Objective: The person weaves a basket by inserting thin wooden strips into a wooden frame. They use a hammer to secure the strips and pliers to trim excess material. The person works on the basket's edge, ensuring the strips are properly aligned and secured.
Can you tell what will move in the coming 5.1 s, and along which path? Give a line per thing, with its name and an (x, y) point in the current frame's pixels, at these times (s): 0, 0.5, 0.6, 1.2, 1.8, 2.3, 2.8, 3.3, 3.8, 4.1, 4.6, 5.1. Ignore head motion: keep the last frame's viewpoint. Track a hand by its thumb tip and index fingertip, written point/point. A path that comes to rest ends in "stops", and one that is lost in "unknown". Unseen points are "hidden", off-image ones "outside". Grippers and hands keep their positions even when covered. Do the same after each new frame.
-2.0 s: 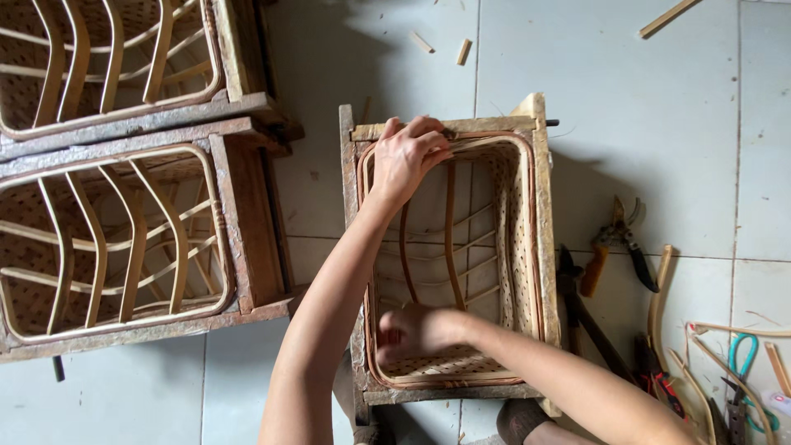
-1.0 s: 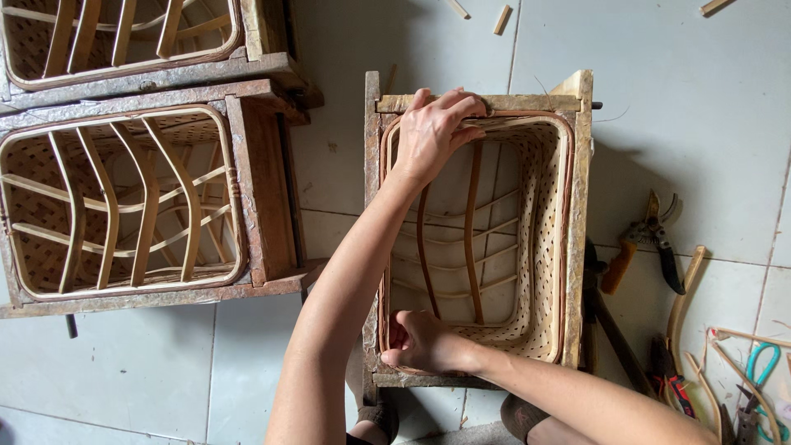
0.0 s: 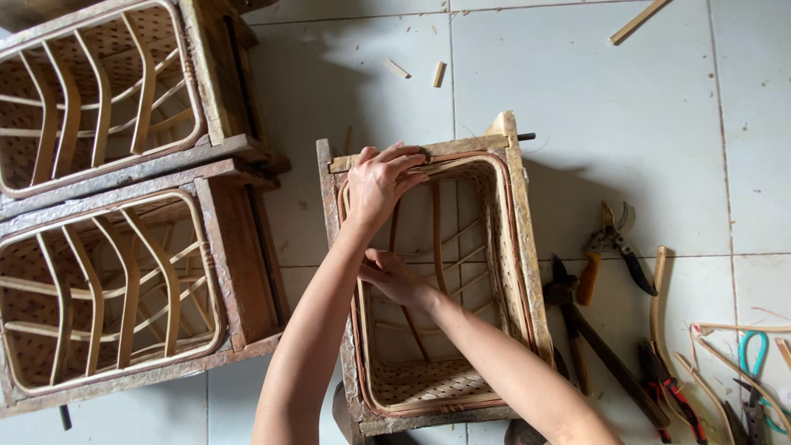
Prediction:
curved bamboo strip: (655, 314) (655, 314) (655, 314) (655, 314) (655, 314) (655, 314) (655, 314) (671, 346) (766, 304) (564, 283) (502, 278) (511, 284)
right hand: (350, 264)/(352, 271) (344, 270)/(352, 281) (344, 268)/(350, 276) (516, 257)/(496, 234) (514, 257)/(495, 237) (360, 360)/(387, 363) (368, 411)/(377, 391) (652, 238)/(663, 237) (713, 163)/(727, 159) (571, 132)/(527, 151) (488, 158)/(466, 177) (469, 210)/(463, 198)

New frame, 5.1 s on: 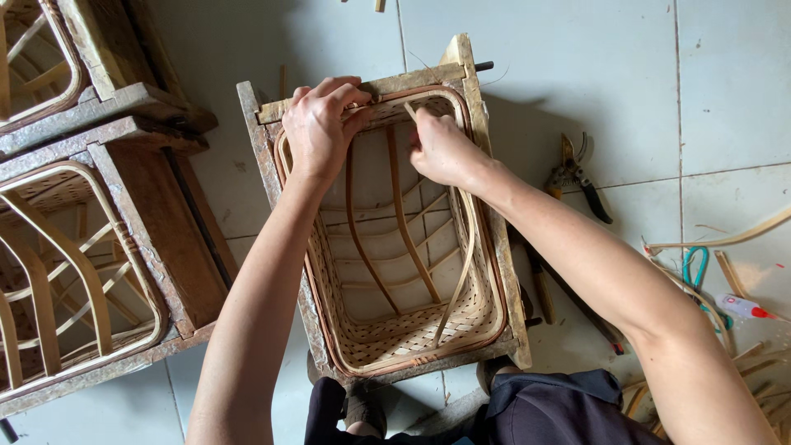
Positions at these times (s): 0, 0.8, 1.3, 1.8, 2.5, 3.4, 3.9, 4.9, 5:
woven basket in wooden frame: (388, 227) (381, 241) (381, 241) (393, 227) (395, 222) (385, 241) (370, 244) (397, 234) (397, 232)
curved bamboo strip: (739, 239) (739, 239) (723, 280) (430, 228) (410, 236) stops
red-handled pliers: (621, 312) (621, 312) (621, 312) (621, 312) (621, 312) (621, 312) (639, 325) (547, 223) (468, 211)
left hand: (369, 111)/(363, 96) (327, 150)/(320, 106) (313, 121)/(319, 119) (322, 114)/(323, 104) (326, 112)/(329, 100) (319, 154)/(333, 116) (319, 156)/(322, 123) (324, 138)/(343, 99) (325, 138)/(343, 97)
right hand: (424, 149)/(416, 137) (670, 139)/(671, 117) (685, 185)/(683, 177) (431, 83)/(393, 115) (357, 137)/(362, 145) (546, 185)/(546, 170) (595, 283)/(619, 270) (533, 262)/(492, 224) (467, 242)/(445, 227)

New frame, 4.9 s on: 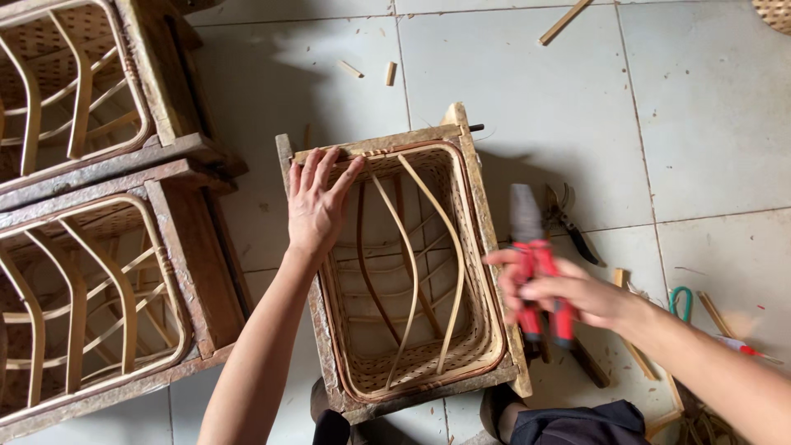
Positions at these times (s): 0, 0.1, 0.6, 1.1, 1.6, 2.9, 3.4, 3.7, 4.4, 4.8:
red-handled pliers: (535, 257) (467, 247) (422, 202) (414, 200) (413, 203) (465, 206) (416, 202) (413, 197) (458, 204) (540, 240)
left hand: (341, 187)/(361, 155) (342, 186)/(361, 154) (345, 186)/(362, 152) (346, 183)/(363, 150) (349, 184)/(360, 151) (343, 175)/(348, 150) (344, 170)/(357, 154) (352, 173)/(362, 151) (349, 174)/(363, 146) (346, 182)/(387, 154)
right hand: (525, 293)/(488, 262) (467, 276)/(446, 265) (417, 216)/(425, 217) (404, 213)/(413, 221) (404, 212)/(413, 221) (466, 224)/(447, 213) (415, 221)/(422, 223) (406, 212)/(414, 219) (455, 217)/(448, 220) (522, 259)/(520, 245)

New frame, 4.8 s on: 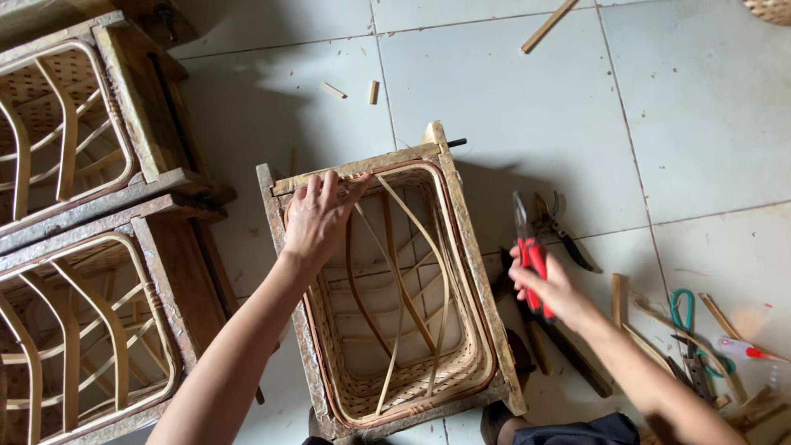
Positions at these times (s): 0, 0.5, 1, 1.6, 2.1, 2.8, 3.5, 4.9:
woven basket in wooden frame: (391, 289) (381, 294) (381, 294) (385, 277) (385, 256) (387, 268) (387, 239) (411, 219)
red-handled pliers: (530, 250) (556, 344) (565, 306) (523, 373) (528, 332) (532, 362) (571, 265) (573, 288)
left hand: (330, 203)/(369, 173) (290, 312)/(303, 279) (293, 351)/(347, 315) (334, 403)/(308, 362) (349, 373)/(310, 328) (287, 233)/(313, 210) (285, 280)/(303, 247) (304, 267)/(283, 267)
right hand: (513, 271)/(512, 255) (547, 357)/(545, 340) (554, 319)/(566, 298) (508, 417)/(518, 363) (529, 371)/(529, 337) (506, 384)/(533, 343) (544, 282)/(562, 259) (545, 305)/(569, 284)

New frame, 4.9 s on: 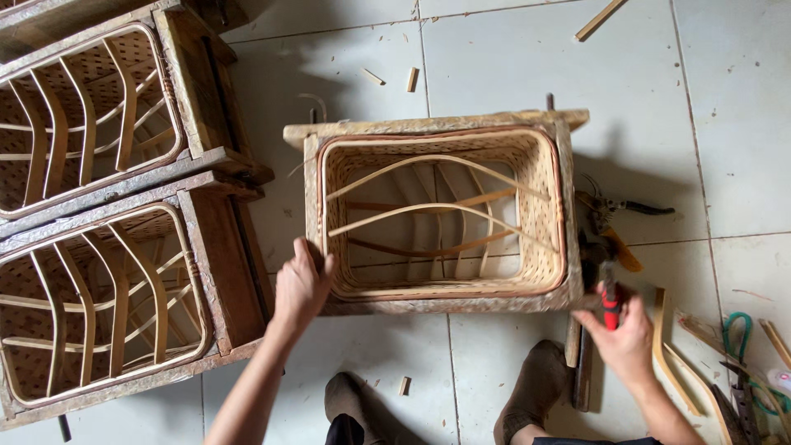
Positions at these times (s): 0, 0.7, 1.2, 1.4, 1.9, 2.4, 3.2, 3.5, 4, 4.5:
red-handled pliers: (609, 302) (672, 271) (612, 330) (614, 340) stops
dark hammer: (585, 346) (585, 346) (585, 346) (583, 338) (613, 348) (601, 321) (352, 316) (347, 316) (344, 295) (340, 262)
left hand: (331, 253)/(311, 251) (362, 313)/(332, 274) (358, 297)/(330, 274) (353, 305)/(333, 279) (346, 314)/(325, 286) (364, 305)/(334, 274) (369, 298)/(339, 268) stops
right hand: (578, 315)/(608, 296) (659, 283)/(657, 259) (605, 329)/(642, 310) (574, 313)/(604, 292) (590, 303)/(604, 301) (591, 301)/(583, 296) (404, 303)/(403, 281) (399, 303)/(393, 277) (395, 284)/(390, 259) (387, 257)/(381, 235)

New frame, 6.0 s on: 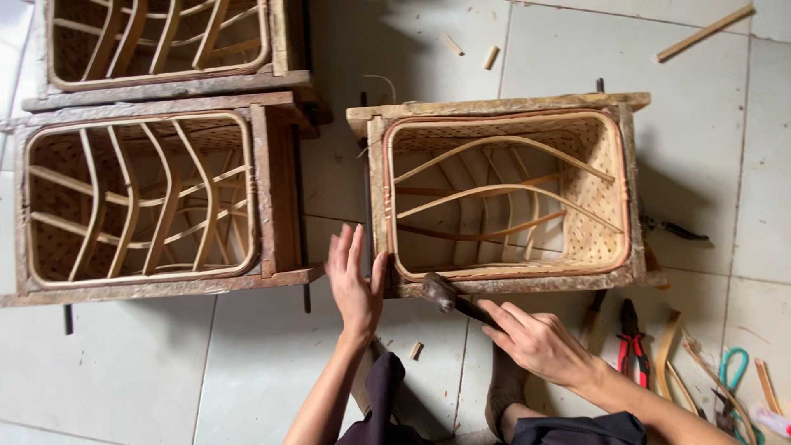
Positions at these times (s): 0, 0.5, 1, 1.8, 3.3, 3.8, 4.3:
woven basket in wooden frame: (507, 198) (495, 205) (483, 208) (481, 207) (454, 249) (456, 282) (458, 279)
dark hammer: (489, 319) (597, 347) (654, 355) (666, 302) (676, 353) (650, 379) (669, 381)
left hand: (386, 256)/(370, 231) (440, 306)/(459, 276) (438, 313)/(454, 284) (438, 316)/(455, 285) (427, 383)/(426, 340) (412, 285)/(419, 273) (414, 215)/(402, 216)
right hand: (491, 331)/(484, 299) (592, 361)/(604, 343) (643, 351)/(656, 340) (654, 293)/(667, 287) (661, 341)/(679, 339) (630, 360)/(659, 354) (613, 376)/(657, 360)

